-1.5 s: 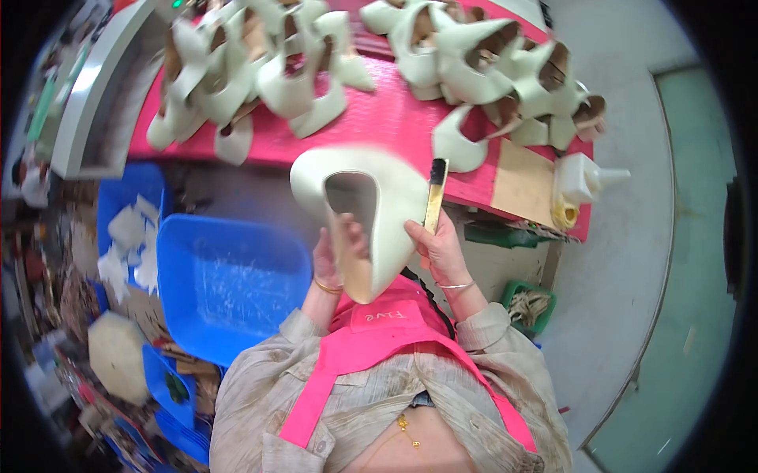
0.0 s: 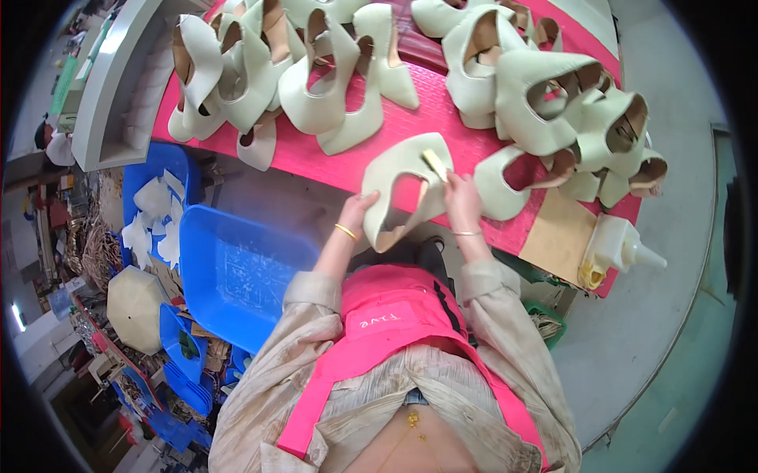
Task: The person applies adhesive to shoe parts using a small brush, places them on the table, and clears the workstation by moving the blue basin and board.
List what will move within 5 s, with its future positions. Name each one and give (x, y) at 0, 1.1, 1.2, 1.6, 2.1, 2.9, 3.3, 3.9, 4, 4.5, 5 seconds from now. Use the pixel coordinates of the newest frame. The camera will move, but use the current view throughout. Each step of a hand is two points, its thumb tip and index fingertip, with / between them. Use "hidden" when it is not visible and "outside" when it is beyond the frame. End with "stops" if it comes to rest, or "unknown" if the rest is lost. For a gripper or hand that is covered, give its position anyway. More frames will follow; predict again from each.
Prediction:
pale green shoe upper: (405, 189) (397, 188) (395, 194) (424, 220) (491, 268) (426, 258) (419, 218) (421, 242) (426, 242) (433, 258) (422, 281)
small glue brush: (437, 168) (395, 276) (424, 278) (598, 298) (585, 292) (463, 274) (474, 224) (449, 250) (455, 210) (457, 282) (447, 287)
left hand: (377, 191)/(381, 192) (370, 165)/(391, 169) (370, 159)/(388, 162) (390, 208)/(395, 185) (462, 254)/(452, 211) (393, 211)/(419, 196) (379, 165)/(409, 158) (395, 221)/(412, 216) (404, 223)/(422, 217) (403, 194)/(423, 195) (393, 238)/(407, 231)
right hand: (442, 182)/(443, 170) (438, 273)/(421, 262) (455, 287)/(442, 275) (590, 307)/(594, 304) (578, 303)/(582, 294) (484, 265)/(483, 252) (464, 239)/(466, 226) (466, 258)/(466, 242) (468, 220)/(471, 203) (475, 279)/(475, 267) (462, 285)/(461, 272)

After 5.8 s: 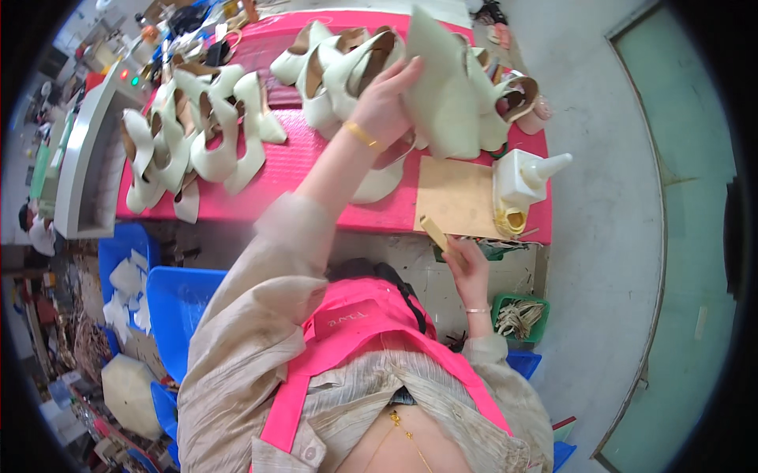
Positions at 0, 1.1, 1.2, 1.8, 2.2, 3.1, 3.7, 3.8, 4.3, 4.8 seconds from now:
pale green shoe upper: (443, 85) (506, 109) (506, 109) (506, 109) (506, 109) (506, 109) (506, 109) (506, 109) hidden hidden
small glue brush: (435, 233) (529, 216) (535, 211) (535, 211) hidden hidden hidden hidden hidden hidden
white cone cap: (547, 167) (547, 167) (547, 167) (571, 213) (528, 223) (523, 218) (545, 240) (538, 267) (408, 268) (396, 253)
white glue dispenser pot: (516, 186) (516, 186) (516, 186) (516, 186) (516, 186) (517, 185) (513, 215) (497, 246) (408, 273) (399, 260)
tan cardboard sheet: (456, 196) (456, 196) (456, 196) (456, 196) (456, 196) (453, 200) (443, 250) (394, 304) (360, 382) (391, 319)
left hand: (414, 61)/(428, 55) (456, 165)/(461, 164) (445, 186)/(449, 188) (497, 224)/(499, 221) (461, 235)/(465, 230) (425, 231)/(411, 225) (403, 269)/(393, 264) (348, 358)/(339, 352) (376, 393)/(369, 392) (401, 328)/(398, 322)
right hand: (446, 255)/(450, 240) (521, 219)/(529, 227) (537, 212)/(545, 222) (566, 214)/(566, 213) (516, 232)/(527, 221) (507, 225)/(521, 213) (530, 247)/(533, 232) (528, 275)/(528, 253) (415, 281)/(412, 263) (415, 271)/(418, 261)

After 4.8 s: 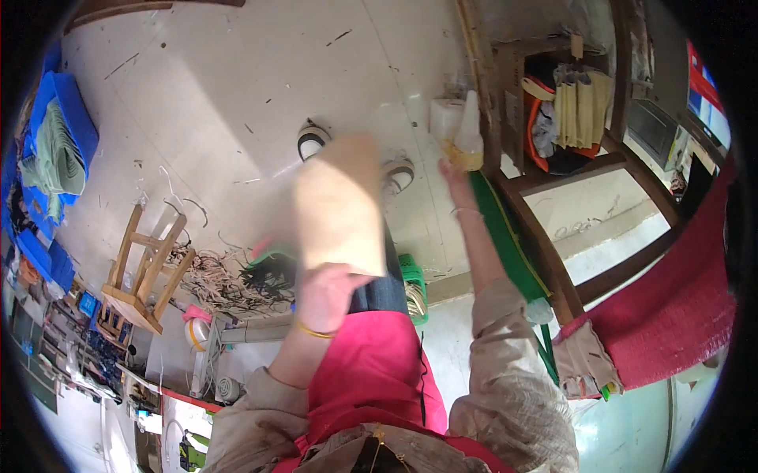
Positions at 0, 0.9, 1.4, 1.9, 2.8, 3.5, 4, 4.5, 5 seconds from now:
tan cardboard sheet: (341, 207) (529, 133) (539, 142) (539, 142) (539, 142) (539, 142) (539, 142) (539, 142) hidden
left hand: (341, 266)/(350, 244) (252, 241)/(253, 235) (239, 326)/(244, 323) unknown
right hand: (439, 163)/(451, 157) (524, 178)/(533, 171) unknown

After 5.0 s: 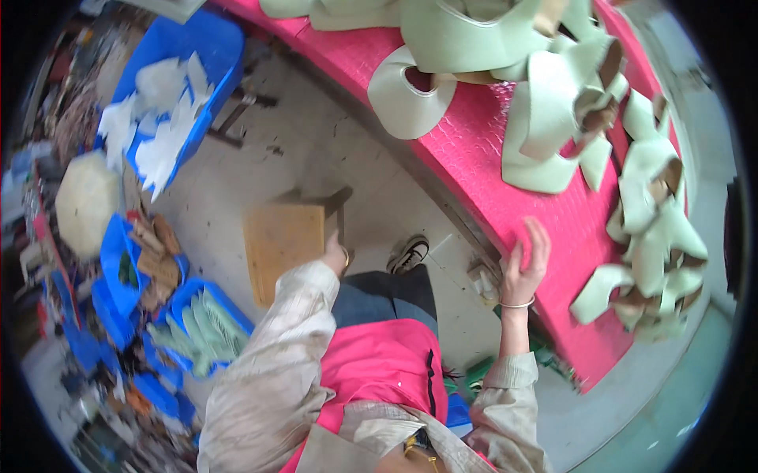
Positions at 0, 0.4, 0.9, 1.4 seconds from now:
wooden stool: (288, 245) (286, 200) (255, 74) hidden
left hand: (334, 264)/(337, 256) (328, 251)/(331, 237) (328, 184)/(329, 180) (269, 90)/(271, 97)
right hand: (520, 244)/(529, 220) (518, 232)/(531, 210) (515, 253)/(527, 232) (498, 237)/(519, 223)

